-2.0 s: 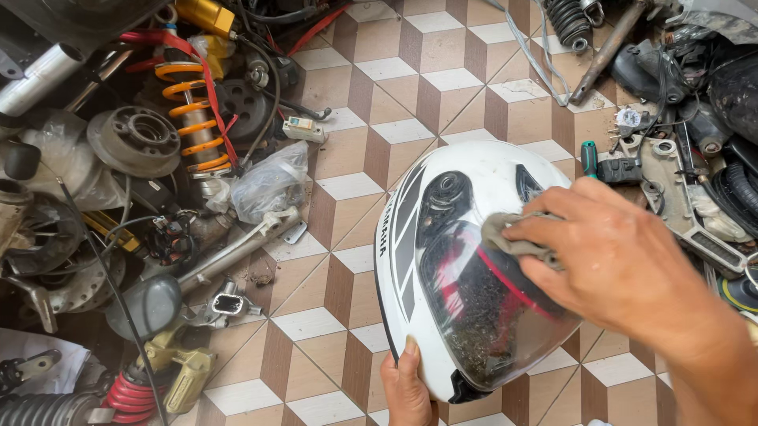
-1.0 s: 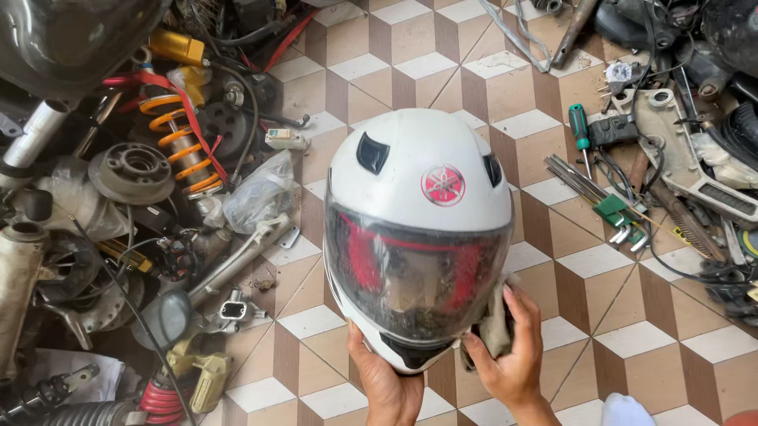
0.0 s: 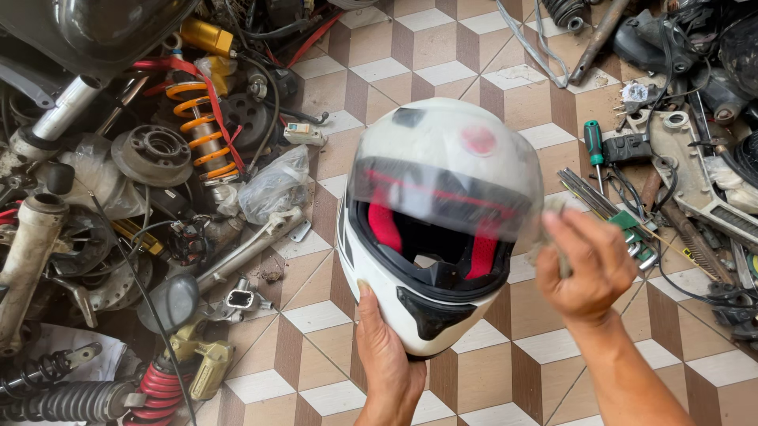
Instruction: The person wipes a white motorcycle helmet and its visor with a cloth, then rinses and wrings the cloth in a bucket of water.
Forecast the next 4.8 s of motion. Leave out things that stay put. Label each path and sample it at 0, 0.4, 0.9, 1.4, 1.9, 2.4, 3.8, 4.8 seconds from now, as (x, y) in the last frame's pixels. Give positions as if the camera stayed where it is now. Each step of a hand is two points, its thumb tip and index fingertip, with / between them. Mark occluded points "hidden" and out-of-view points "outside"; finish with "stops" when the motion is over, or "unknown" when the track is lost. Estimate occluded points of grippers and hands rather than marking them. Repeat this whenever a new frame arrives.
white motorcycle helmet with clear visor: (436, 225) (403, 229) (383, 216) (422, 233) (417, 218) (396, 151) (418, 141) (429, 142)
grey-brown cloth: (557, 246) (540, 224) (528, 270) (525, 285) (525, 277) hidden hidden hidden
left hand: (358, 282)/(391, 262) (361, 255)/(378, 246) (391, 255)/(368, 235) (522, 328)/(486, 276) (475, 329)/(419, 298) (488, 214)/(420, 235) (496, 203)/(435, 221) (496, 205)/(436, 219)
right hand: (543, 236)/(548, 214) (554, 200)/(552, 190) (552, 251)/(523, 240) (506, 283)/(513, 267) (508, 270)/(518, 253) (490, 249)/(492, 241) (447, 244)/(439, 235) (466, 252)/(459, 246)

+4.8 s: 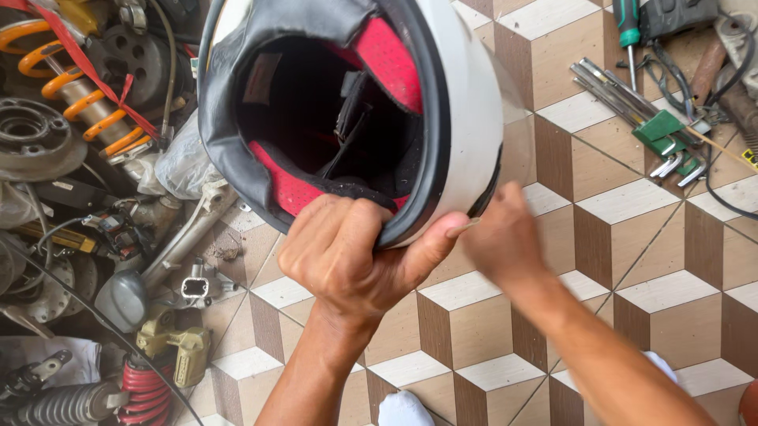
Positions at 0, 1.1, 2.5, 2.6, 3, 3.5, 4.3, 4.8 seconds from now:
white motorcycle helmet with clear visor: (353, 118) (489, 173) (536, 219) (534, 199) (516, 213) (507, 210) (463, 181) (460, 191)
grey-brown cloth: hidden hidden (433, 281) (433, 286) (433, 316) (428, 329) (419, 299) (439, 319)
left hand: (473, 220)/(379, 249) (368, 282)/(294, 205) (371, 261)/(375, 215) (354, 256)/(366, 210) (360, 256)/(372, 212) (352, 248)/(381, 224) (331, 249)/(362, 251) (350, 252)/(387, 247)
right hand: (457, 224)/(448, 216) (432, 376)/(415, 348) (511, 323)/(435, 252) (492, 324)/(438, 251) (460, 372)/(436, 260) (425, 321)/(405, 268) (435, 327)/(395, 298) (442, 317)/(411, 278)

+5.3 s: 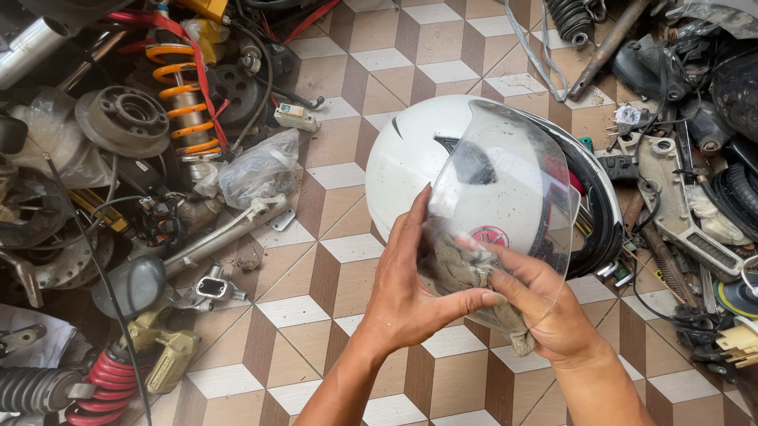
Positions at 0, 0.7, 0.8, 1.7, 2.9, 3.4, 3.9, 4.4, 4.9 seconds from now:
white motorcycle helmet with clear visor: (493, 199) (488, 228) (489, 230) (496, 235) (491, 223) (488, 237) (488, 236) stops
grey-brown cloth: (476, 282) (491, 306) (480, 326) (484, 312) (534, 278) (494, 330) (468, 322) (477, 307) (530, 278)
left hand: (495, 304)/(423, 188) (472, 234)/(451, 190) (468, 221)/(456, 187) (505, 191)/(500, 184) (491, 232)/(492, 227) (461, 249)/(450, 257) (451, 255)/(436, 272) (455, 255)/(435, 273) (463, 246)/(445, 266)
right hand: (495, 271)/(465, 245) (507, 284)/(478, 246) (490, 294)/(462, 258) (497, 319)/(476, 290) (557, 284)/(542, 245) (513, 329)/(491, 301) (506, 327)/(483, 294) (498, 317)/(482, 291) (544, 297)/(534, 266)

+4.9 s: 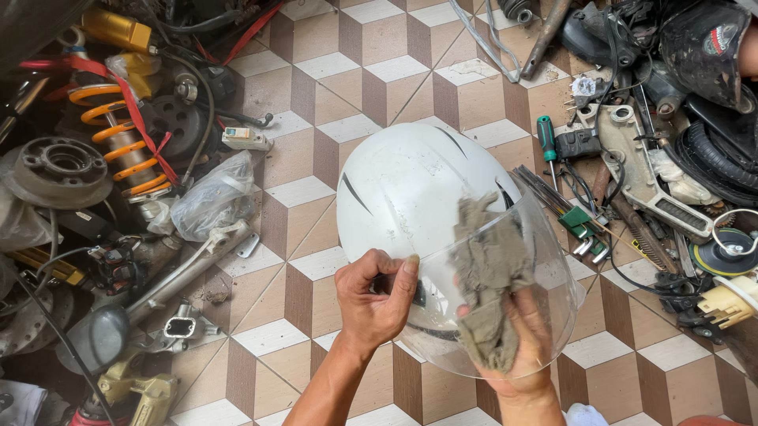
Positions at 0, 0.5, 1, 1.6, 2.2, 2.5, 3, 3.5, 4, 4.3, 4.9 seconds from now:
white motorcycle helmet with clear visor: (444, 237) (442, 234) (442, 233) (440, 231) (431, 238) (441, 232) (455, 211) (457, 216) (456, 215) (460, 219) (470, 215)
grey-brown cloth: (490, 278) (528, 274) (493, 298) (452, 298) (417, 324) (445, 315) (456, 288) (479, 324) (496, 306) (524, 276) (489, 314)
left hand: (414, 259)/(399, 281) (407, 261)/(392, 281) (411, 259)/(397, 279) (407, 263)/(390, 286) (377, 262)/(363, 244) (347, 263)/(362, 243) (434, 318)/(388, 258) (442, 317)/(390, 252) (465, 329)/(415, 243) (453, 315)/(420, 245) (459, 313)/(428, 238)
right hand: (505, 296)/(493, 265) (543, 285)/(532, 252) (516, 302)/(502, 269) (477, 298)/(467, 266) (434, 340)/(405, 307) (471, 315)/(451, 285) (482, 307)/(468, 275) (484, 320)/(461, 293) (524, 329)/(507, 298) (542, 299)/(537, 262) (514, 317)/(501, 282)

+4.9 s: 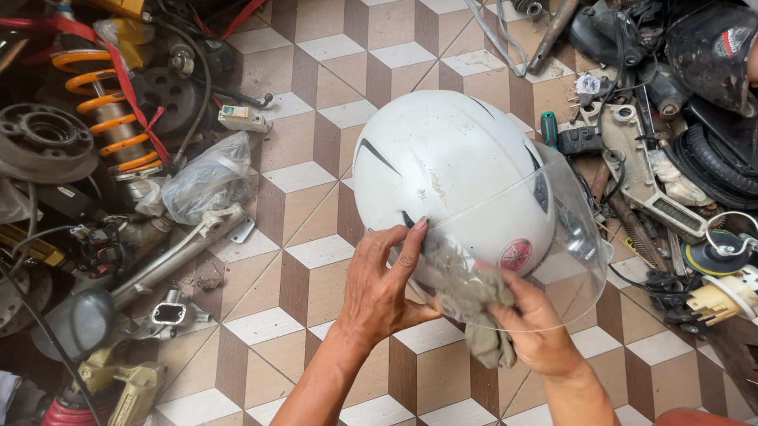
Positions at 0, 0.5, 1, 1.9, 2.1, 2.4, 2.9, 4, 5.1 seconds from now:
white motorcycle helmet with clear visor: (462, 204) (464, 207) (456, 204) (458, 201) (455, 196) (455, 197) (436, 197) (434, 196) (426, 203)
grey-brown cloth: (476, 302) (633, 236) (537, 187) (500, 218) (497, 222) (487, 247) (552, 296) (432, 248) (435, 289)
left hand: (451, 301)/(424, 225) (471, 302)/(439, 220) (473, 296)/(444, 220) (459, 285)/(445, 217) (460, 291)/(439, 217) (456, 286)/(429, 213) (455, 302)/(400, 189) (432, 190)/(423, 177) (452, 200)/(448, 181)
right hand: (501, 305)/(488, 271) (626, 266)/(655, 225) (511, 249)/(536, 176) (491, 277)/(475, 240) (522, 270)/(490, 241) (518, 284)/(488, 259) (590, 277)/(552, 268) (505, 257)/(419, 225) (504, 271)/(426, 257)

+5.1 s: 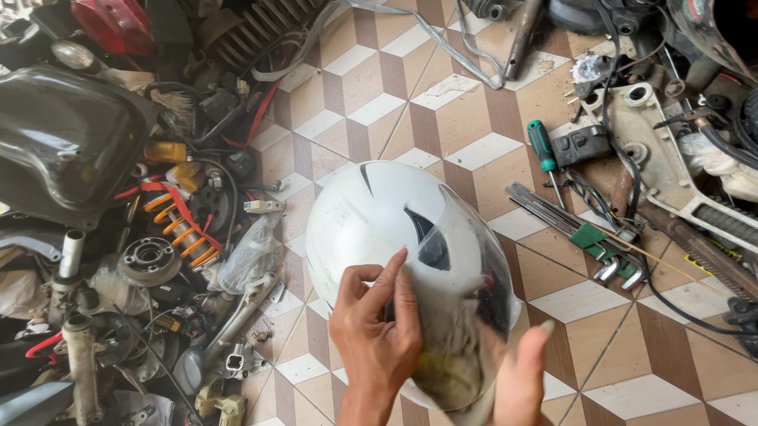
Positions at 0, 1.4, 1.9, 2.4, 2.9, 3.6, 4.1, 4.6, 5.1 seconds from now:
white motorcycle helmet with clear visor: (409, 263) (387, 271) (381, 270) (376, 266) (394, 277) (382, 271) (385, 264) (387, 260) (393, 261)
grey-brown cloth: (450, 349) outside (382, 279) (529, 280) (472, 383) (398, 265) (392, 220) (401, 216) (574, 238)
left hand: (405, 273)/(403, 250) (368, 321)/(362, 311) (349, 303)/(352, 317) (386, 312)/(377, 321) (397, 319)/(390, 328) (363, 306)/(354, 295) (365, 298)/(359, 286) (365, 289)/(363, 276) (360, 277)/(358, 272)
right hand: (553, 331)/(449, 307) outside/(457, 395) (400, 345)/(412, 308) (533, 257)/(511, 234) (492, 337)/(453, 343) (406, 340)/(403, 306) (420, 379)/(447, 301) (438, 385)/(458, 303) (546, 240)/(534, 222)

